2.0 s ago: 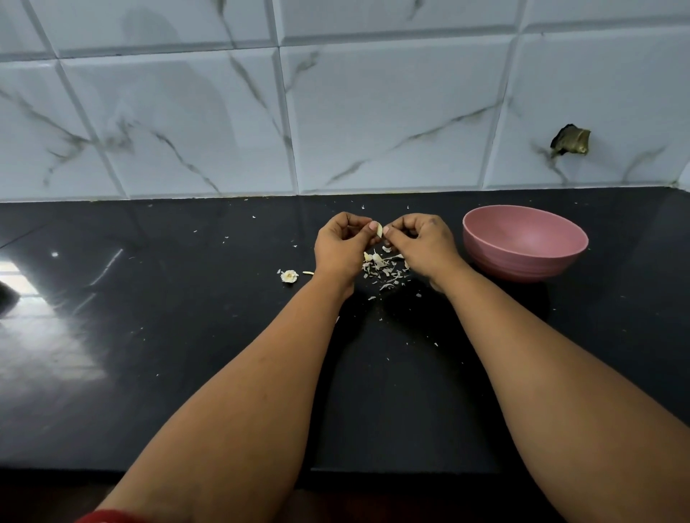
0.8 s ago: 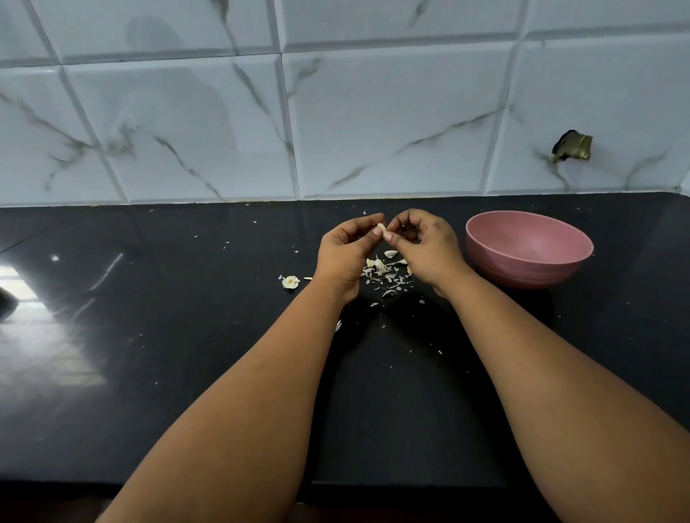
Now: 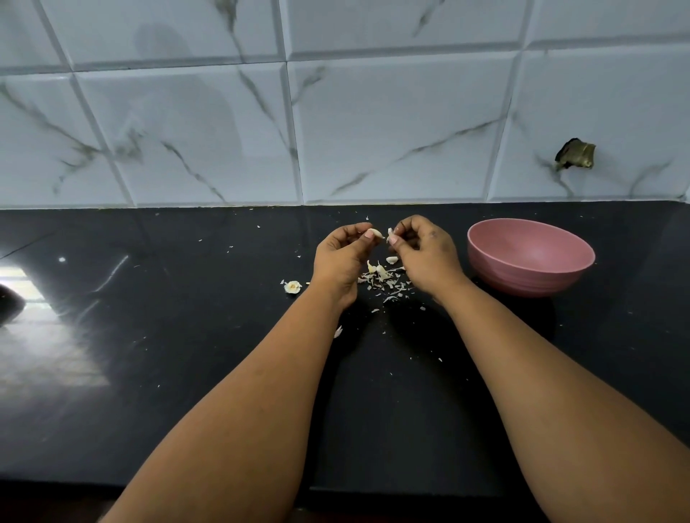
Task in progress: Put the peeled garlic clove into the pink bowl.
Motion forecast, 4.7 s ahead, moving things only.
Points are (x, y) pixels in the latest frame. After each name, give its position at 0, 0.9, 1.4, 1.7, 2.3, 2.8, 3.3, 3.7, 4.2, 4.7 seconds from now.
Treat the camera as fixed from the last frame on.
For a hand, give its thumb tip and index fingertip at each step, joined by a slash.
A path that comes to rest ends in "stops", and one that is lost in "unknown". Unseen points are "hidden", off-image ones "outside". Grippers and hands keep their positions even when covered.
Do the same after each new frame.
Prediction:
right hand: (390, 238)/(393, 237) (404, 256)/(401, 253) (383, 239)/(386, 239) (389, 238)/(387, 238) (396, 231)/(389, 240) (398, 244)/(397, 223) (376, 245)/(385, 244) (380, 246)/(380, 249) (381, 248)/(384, 259) (376, 242)/(378, 250)

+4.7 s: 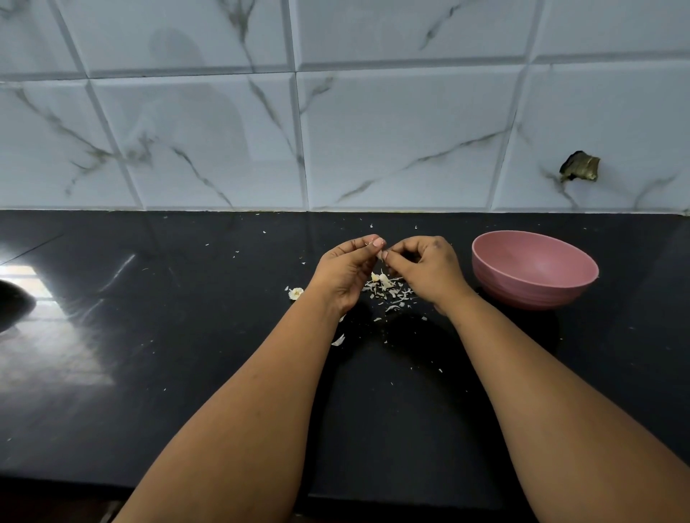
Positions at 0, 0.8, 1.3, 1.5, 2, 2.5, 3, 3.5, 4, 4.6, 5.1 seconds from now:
right hand: (380, 252)/(382, 260) (400, 239)/(390, 250) (385, 248)/(386, 253) (387, 248)/(387, 255) (391, 241)/(388, 248) (384, 247)/(388, 255) (387, 250)/(387, 260) (389, 251)/(389, 257) (389, 245)/(389, 253) (385, 247)/(396, 248) (408, 260)/(397, 254)

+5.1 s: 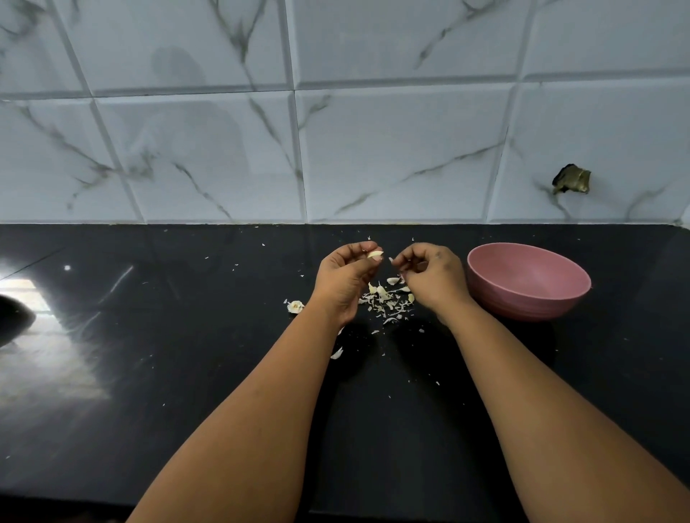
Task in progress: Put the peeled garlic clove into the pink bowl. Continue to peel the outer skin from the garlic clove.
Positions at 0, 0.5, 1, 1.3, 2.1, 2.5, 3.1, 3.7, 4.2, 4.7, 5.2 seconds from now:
small garlic clove: (375, 254) (391, 263) (381, 264) (385, 265) (394, 254) hidden hidden hidden hidden hidden hidden
garlic clove with long papery tip: (406, 288) (406, 288) (406, 288) (406, 288) (406, 288) (406, 288) (406, 288) (389, 291) (394, 282) (391, 274) (397, 262)
papery garlic husk with stem: (377, 290) (377, 290) (377, 290) (377, 290) (377, 290) (377, 290) (377, 290) (377, 290) (389, 291) (380, 283) (405, 301)
left hand: (381, 262)/(376, 247) (389, 267)/(381, 262) (391, 268)/(367, 254) (393, 272)/(377, 262) (389, 259)/(384, 262) (401, 261)/(394, 277) (354, 253)/(351, 265) (363, 287)/(365, 276) (388, 290)/(384, 285) (373, 279)/(377, 282) (368, 277)/(368, 283)
right hand: (405, 272)/(394, 266) (392, 260)/(401, 274) (392, 248)/(399, 264) (388, 261)/(390, 266) (397, 252)/(393, 246) (496, 234)/(497, 235) (417, 269)/(422, 272) (401, 289)/(385, 285) (404, 279)/(393, 280) (399, 276)/(387, 269) (399, 260)/(401, 265)

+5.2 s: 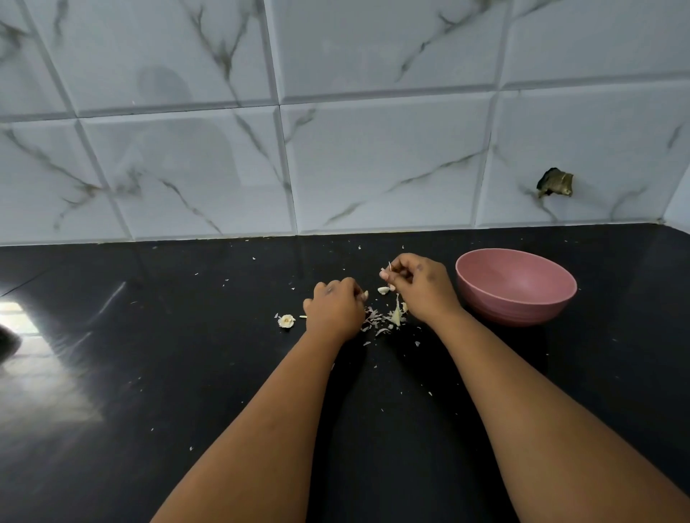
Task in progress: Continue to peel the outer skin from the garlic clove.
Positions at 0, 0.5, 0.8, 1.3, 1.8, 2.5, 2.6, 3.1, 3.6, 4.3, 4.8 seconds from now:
garlic clove with long papery tip: (386, 273) (384, 277) (378, 274) (393, 302) (384, 287) (386, 272) (386, 269) (387, 257) (377, 259) (372, 271) (378, 267)
papery garlic husk with stem: (397, 314) (397, 314) (373, 298) (360, 312) (360, 312) (360, 312) (360, 312) (360, 312) hidden hidden hidden
left hand: (358, 288)/(358, 295) (371, 282)/(368, 277) (371, 280)/(378, 280) (340, 286)/(350, 271) (352, 275)/(334, 260) (353, 272)/(336, 262) (354, 274)/(339, 264) (360, 260)/(359, 268) (375, 262)/(376, 260) (365, 270)/(371, 273) (359, 270)/(372, 275)
right hand: (388, 270)/(390, 276) (388, 270)/(384, 271) (378, 262)/(382, 266) (392, 304)/(382, 296) (381, 290)/(372, 285) (384, 289)/(377, 291) (382, 296)/(373, 295) (390, 259)/(392, 249) (378, 262)/(380, 255) (370, 275)/(372, 259) (379, 269)/(372, 258)

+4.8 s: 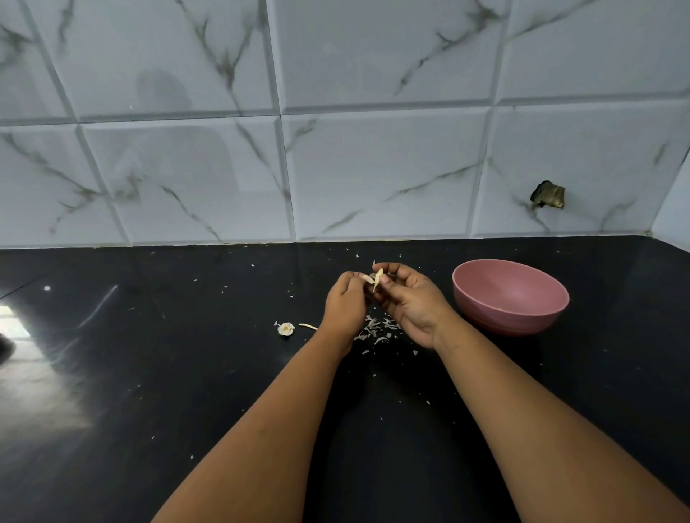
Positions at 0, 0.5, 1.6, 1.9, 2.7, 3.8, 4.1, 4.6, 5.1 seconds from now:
garlic clove with long papery tip: (377, 277) (390, 272) (374, 284) (373, 285) (377, 281) (374, 278) (390, 270) (394, 270) (385, 275)
left hand: (359, 279)/(372, 285) (359, 286)/(364, 307) (372, 282)/(371, 286) (373, 285)/(371, 288) (375, 281)/(373, 283) (368, 279)/(375, 285) (362, 281)/(370, 298) (392, 300)/(381, 300) (382, 278)/(380, 278)
right hand: (378, 279)/(372, 267) (391, 273)/(383, 259) (376, 285)/(370, 274) (375, 290)/(369, 277) (381, 284)/(375, 276) (373, 284)/(373, 280) (392, 267)/(380, 266) (396, 262)/(391, 262) (387, 269)/(385, 264)

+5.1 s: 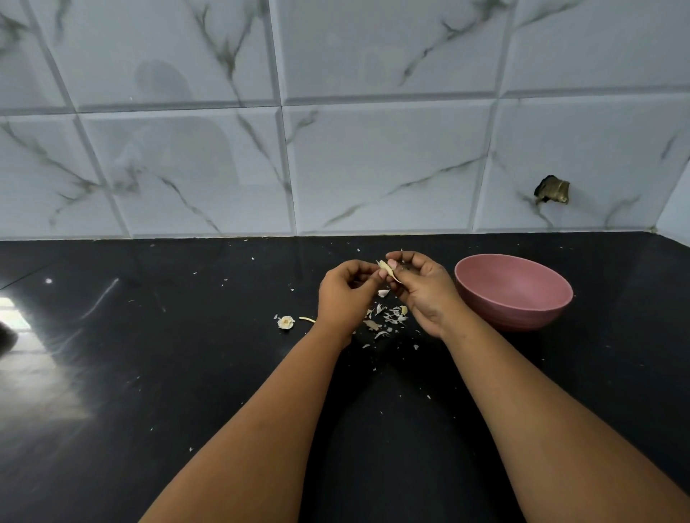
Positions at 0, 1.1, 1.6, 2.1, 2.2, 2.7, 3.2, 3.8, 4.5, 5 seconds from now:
left hand: (383, 272)/(381, 272) (377, 272)/(380, 268) (389, 271)/(386, 266) (376, 271)/(382, 260) (373, 274)/(378, 259) (375, 269)/(378, 260) (377, 274)/(381, 267) (377, 272)/(379, 267) (375, 271)/(377, 277) (359, 268)/(363, 282)
right hand: (389, 263)/(387, 257) (386, 264)/(381, 267) (389, 258)/(380, 266) (389, 262)/(396, 286) (382, 284)/(389, 291) (390, 258)/(390, 254) (383, 273)/(384, 264) (388, 268)/(388, 266) (381, 275)/(374, 268) (379, 270)/(373, 259)

